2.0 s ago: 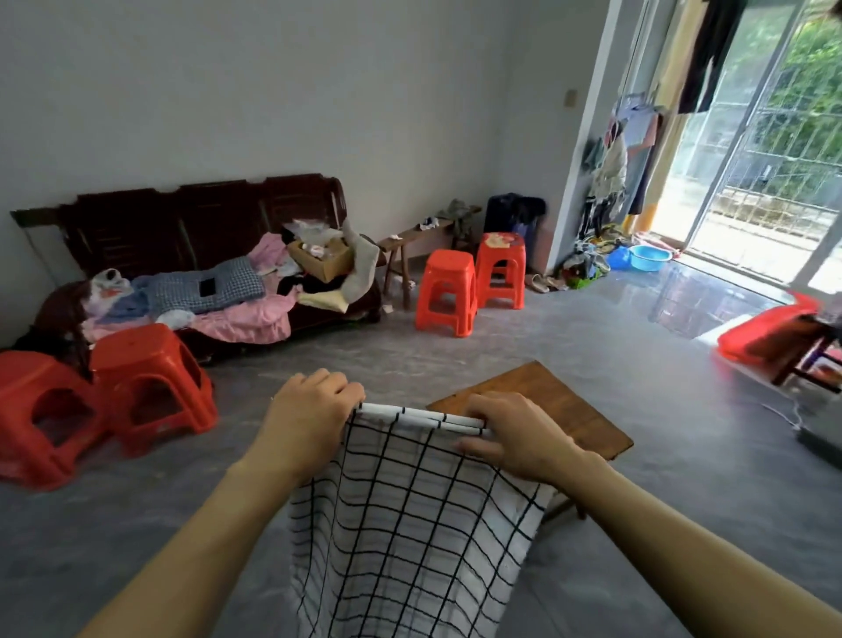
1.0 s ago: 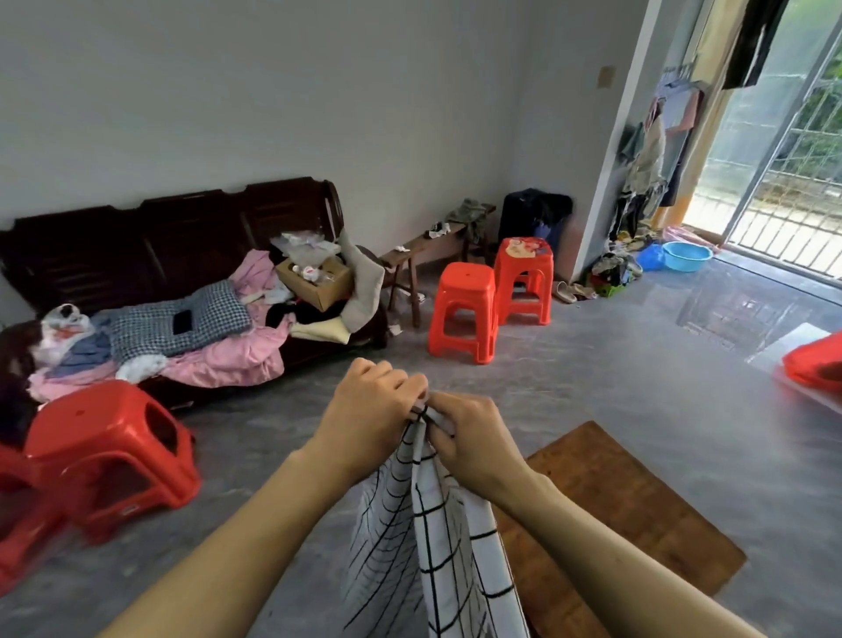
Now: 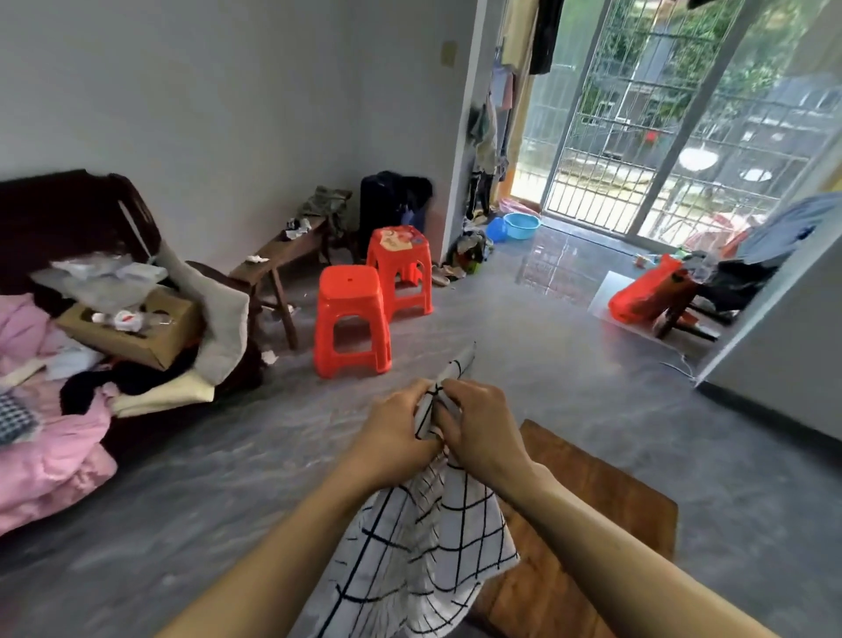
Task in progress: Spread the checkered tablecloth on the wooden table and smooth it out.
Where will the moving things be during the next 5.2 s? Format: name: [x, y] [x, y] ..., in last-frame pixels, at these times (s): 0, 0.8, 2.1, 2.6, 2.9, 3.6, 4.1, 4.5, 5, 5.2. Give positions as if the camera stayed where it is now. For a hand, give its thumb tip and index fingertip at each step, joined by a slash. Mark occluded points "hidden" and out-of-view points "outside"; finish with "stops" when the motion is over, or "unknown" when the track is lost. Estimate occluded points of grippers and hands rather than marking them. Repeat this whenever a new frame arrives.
white checkered tablecloth: [421, 539] [496, 370] [632, 312] [699, 378] [643, 415] [630, 466] [624, 474] [643, 454] [642, 478] [622, 497]
left hand: [440, 436]/[451, 392] [473, 256]/[479, 248] [609, 266]/[613, 253] [633, 333]/[650, 320] [591, 391]/[612, 382] [563, 454]/[580, 443] [560, 467]/[584, 457] [592, 431]/[600, 419] [581, 462]/[600, 451] [545, 501]/[569, 488]
right hand: [440, 403]/[447, 416] [589, 294]/[588, 297] [764, 290]/[757, 285] [837, 398]/[830, 386] [782, 493]/[783, 477] [791, 583]/[800, 585] [785, 620]/[786, 604] [807, 536]/[799, 524] [799, 593]/[797, 581] outside/[765, 633]

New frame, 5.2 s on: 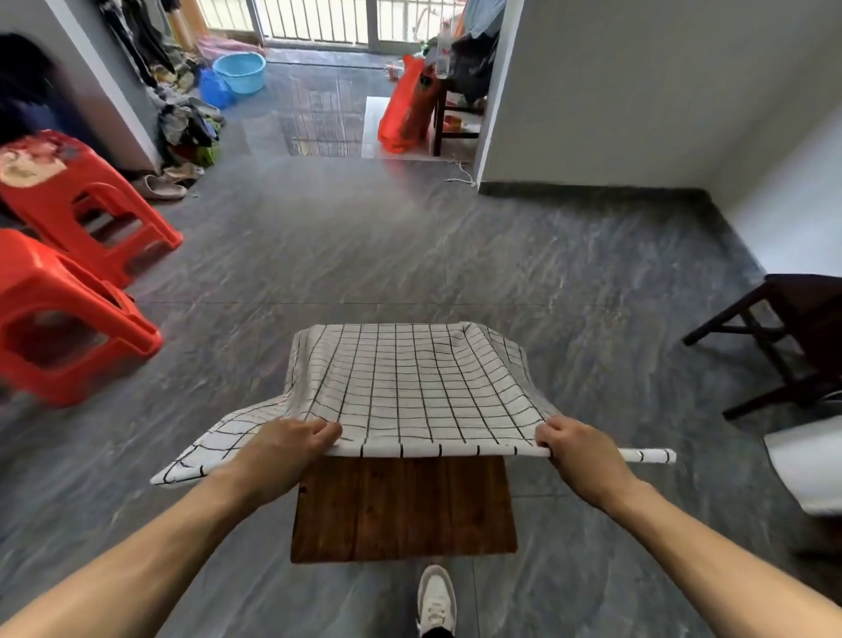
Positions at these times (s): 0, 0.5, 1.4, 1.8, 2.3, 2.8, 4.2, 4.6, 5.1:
white checkered tablecloth: [408, 388] [396, 443] [399, 452] [402, 445] [402, 445] [402, 445] [384, 394] [385, 398] [409, 416]
left hand: [315, 468]/[327, 445] [291, 553]/[308, 546] [327, 600]/[321, 584] [327, 567]/[336, 507] [366, 547]/[349, 491] [423, 442]/[408, 413] [441, 349]/[448, 322] [437, 358]/[444, 330] [442, 350]/[448, 322]
right hand: [552, 458]/[549, 454] [532, 545]/[526, 540] [472, 592]/[479, 571] [451, 557]/[442, 498] [423, 541]/[440, 490] [456, 444]/[458, 420] [493, 336]/[483, 327] [500, 332]/[497, 334] [453, 342]/[453, 322]

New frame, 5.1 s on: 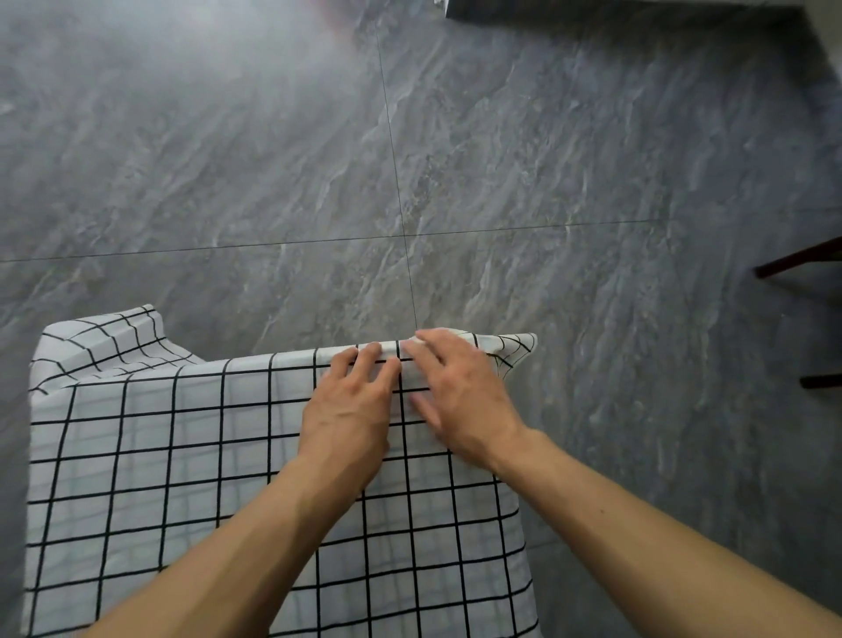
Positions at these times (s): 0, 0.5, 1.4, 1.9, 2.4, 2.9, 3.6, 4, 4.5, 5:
white checkered tablecloth: [270, 526] [270, 526] [270, 526] [270, 526] [270, 526] [261, 555] [283, 557] stops
left hand: [386, 426]/[398, 350] [394, 434]/[396, 353] [284, 525]/[264, 444] [155, 453]/[142, 403] [65, 438]/[31, 395] [37, 449]/[33, 425] [146, 459]/[137, 389] [166, 455]/[134, 366] [336, 441]/[329, 364] [411, 472]/[418, 411]
right hand: [414, 398]/[411, 344] [391, 447]/[402, 389] [375, 463]/[385, 385] [170, 451]/[190, 369] [160, 458]/[180, 372] [159, 458]/[178, 372] [167, 455]/[196, 381] [276, 414]/[311, 353] [360, 404]/[370, 348] [435, 439]/[457, 380]

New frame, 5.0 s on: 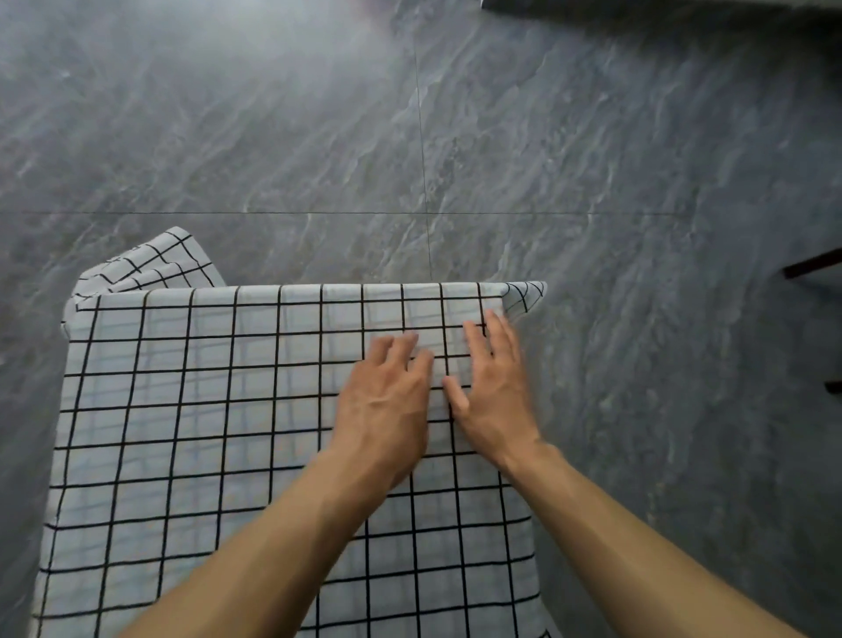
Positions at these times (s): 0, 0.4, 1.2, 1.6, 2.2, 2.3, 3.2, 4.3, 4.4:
white checkered tablecloth: [289, 474] [289, 474] [289, 474] [289, 474] [315, 588] [317, 594] [316, 621] outside outside
left hand: [421, 395]/[431, 339] [446, 455]/[455, 379] outside outside outside outside outside outside outside
right hand: [446, 374]/[470, 319] [511, 480]/[516, 433] outside outside outside outside outside outside outside

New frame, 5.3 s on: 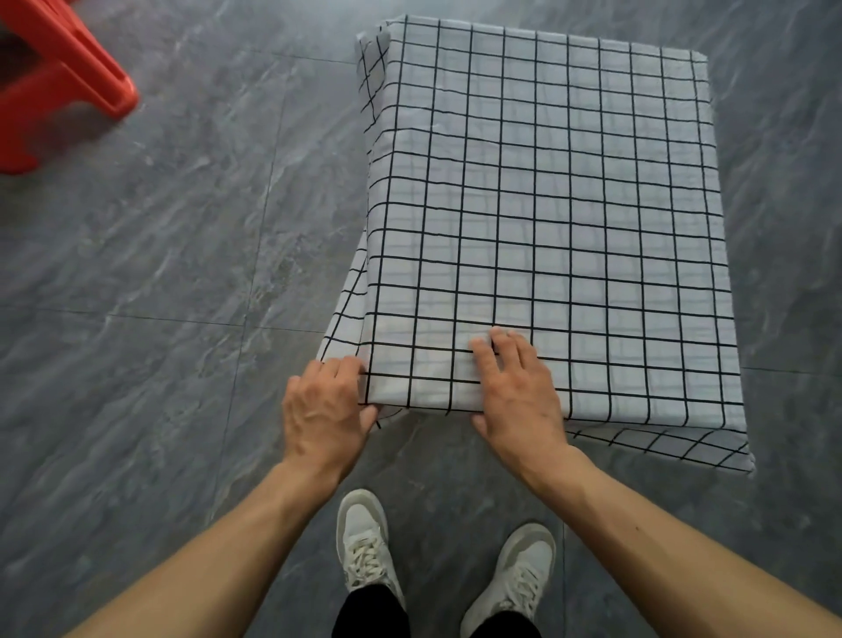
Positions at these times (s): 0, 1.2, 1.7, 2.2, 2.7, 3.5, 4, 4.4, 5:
white checkered tablecloth: [546, 237] [550, 241] [550, 241] [550, 241] [550, 241] [557, 198] [547, 151] [552, 145] [551, 155]
left hand: [375, 413]/[360, 379] [384, 297]/[389, 259] [403, 195]/[403, 160] [405, 142]/[409, 99] [402, 60]/[407, 44] [400, 40]/[411, 35] [410, 15]/[421, 9] [424, 40]/[427, 29] [475, 127]/[479, 97]
right hand: [477, 424]/[479, 344] [403, 269]/[406, 241] [435, 163]/[437, 124] [413, 158]/[418, 93] [415, 66]/[429, 17] [416, 73]/[429, 12] [418, 76]/[431, 14] [416, 66]/[435, 12] [476, 136]/[511, 80]

